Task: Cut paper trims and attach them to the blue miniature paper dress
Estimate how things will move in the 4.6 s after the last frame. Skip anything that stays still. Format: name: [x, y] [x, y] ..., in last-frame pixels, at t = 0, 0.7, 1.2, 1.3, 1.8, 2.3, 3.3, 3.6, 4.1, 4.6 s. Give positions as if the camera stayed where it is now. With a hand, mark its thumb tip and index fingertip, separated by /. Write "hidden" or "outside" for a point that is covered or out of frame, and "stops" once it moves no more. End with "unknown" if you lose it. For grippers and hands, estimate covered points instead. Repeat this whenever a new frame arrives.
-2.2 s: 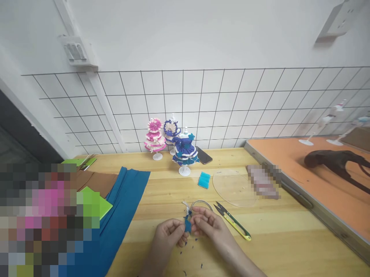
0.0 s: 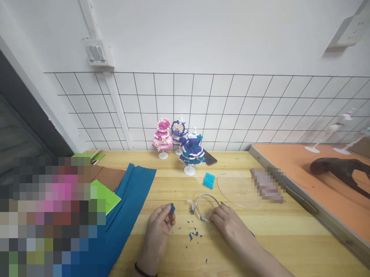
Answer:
small teal paper scraps: [193, 233] [193, 233] [193, 233] [193, 233] [193, 233] [193, 233] [191, 243] [197, 234] [197, 231] [201, 242]
right hand: [212, 218]/[212, 227] [213, 215]/[215, 223] [196, 208]/[195, 215] [197, 208]/[196, 216] [202, 211]/[203, 218] [203, 223]/[197, 225] [197, 239]/[188, 239] [201, 213]/[195, 212] [205, 226]/[199, 226] [206, 239]/[199, 242]

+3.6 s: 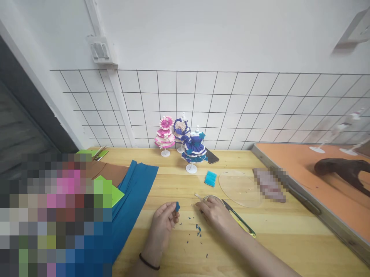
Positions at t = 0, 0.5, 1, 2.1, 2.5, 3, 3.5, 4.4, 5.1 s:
teal paper flower cutout: [177, 206] [178, 206] [177, 206] [177, 206] [177, 206] [178, 206] [181, 208] [194, 217] [194, 215]
small teal paper scraps: [198, 229] [198, 227] [202, 237] [202, 245] [202, 248] [200, 246] [187, 216] hidden hidden
left hand: [177, 203]/[177, 205] [177, 203]/[177, 206] [176, 203]/[176, 206] [176, 203]/[176, 205] [176, 203]/[176, 205] [178, 203]/[177, 205] [181, 205]/[181, 208] [192, 212]/[194, 221] [195, 217]/[194, 225]
right hand: [203, 210]/[197, 209] [206, 223]/[200, 222] [207, 234]/[200, 237] unknown

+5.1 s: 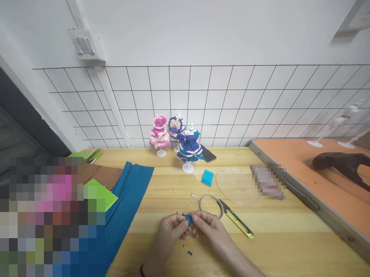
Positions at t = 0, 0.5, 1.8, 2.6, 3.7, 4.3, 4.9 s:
left hand: [190, 221]/[190, 229] [188, 217]/[190, 228] [188, 219]/[188, 229] [189, 225]/[194, 222] [189, 222]/[193, 226] stops
right hand: [193, 215]/[189, 221] [191, 218]/[190, 223] [192, 227]/[185, 226] [191, 223]/[186, 224] [191, 219]/[184, 220] stops

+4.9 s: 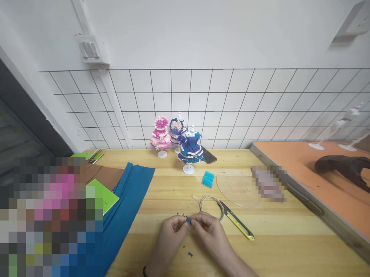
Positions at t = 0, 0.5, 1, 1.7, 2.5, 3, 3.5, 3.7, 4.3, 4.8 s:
teal paper flower cutout: [188, 220] [193, 213] [193, 214] [191, 217] [190, 219] [189, 220] [193, 217] [197, 214] [200, 210] [200, 209]
teal paper flower cutout: hidden [187, 216] [171, 211] stops
left hand: [190, 223]/[192, 228] [186, 220]/[187, 226] [167, 215]/[173, 217] [185, 214]/[185, 212] [190, 224]/[188, 229] [188, 221]/[188, 229] [185, 216]/[185, 222] [184, 208]/[183, 213] [190, 173]/[189, 170] [189, 161]/[186, 159]
right hand: [191, 219]/[188, 224] [197, 212]/[195, 214] [197, 213]/[197, 215] [196, 216]/[195, 218] [190, 219]/[192, 227] [195, 213]/[191, 225] [195, 215]/[196, 224] [198, 214]/[200, 220] [202, 210]/[202, 216] [204, 208]/[201, 214]

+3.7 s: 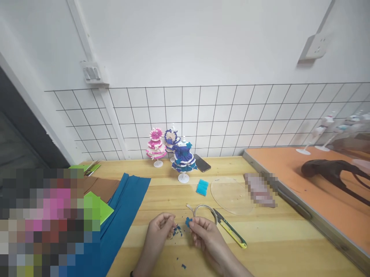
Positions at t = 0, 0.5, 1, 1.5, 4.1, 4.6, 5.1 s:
teal paper flower cutout: [188, 222] [192, 217] [192, 216] [191, 217] [176, 190] [183, 186] [178, 185]
blue and teal miniature paper dress on stand: [184, 158] [184, 158] [183, 157] [179, 166] hidden [171, 179] [172, 178]
left hand: [176, 216]/[176, 222] [184, 182]/[183, 178] [183, 170]/[181, 168] [181, 179]/[181, 176] unknown
right hand: [189, 221]/[192, 228] [193, 217]/[194, 224] [195, 216]/[194, 222] [194, 215]/[194, 221] [179, 189]/[178, 190] [184, 187]/[184, 188] [180, 182]/[180, 185]

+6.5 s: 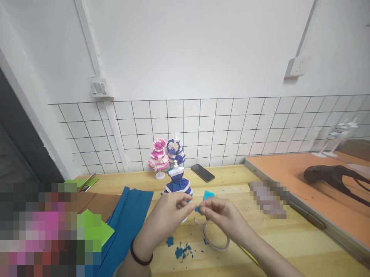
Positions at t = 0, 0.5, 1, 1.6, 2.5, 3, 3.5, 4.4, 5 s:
teal paper flower cutout: [198, 209] [208, 273] stops
thin white tape roll: [216, 235] [216, 235] [216, 231] [212, 229] [230, 218] stops
yellow and black thread snips: [249, 256] [249, 256] [249, 256] [249, 256] [227, 227] [228, 226] stops
left hand: [194, 205]/[196, 201] [198, 231]/[204, 226] unknown
right hand: [201, 212]/[200, 217] [218, 275]/outside [220, 250]/[216, 257] [213, 240]/[216, 249] [230, 237]/[225, 240] [231, 237]/[228, 241] [232, 238]/[228, 241] [236, 236]/[233, 241] [237, 238]/[233, 245]

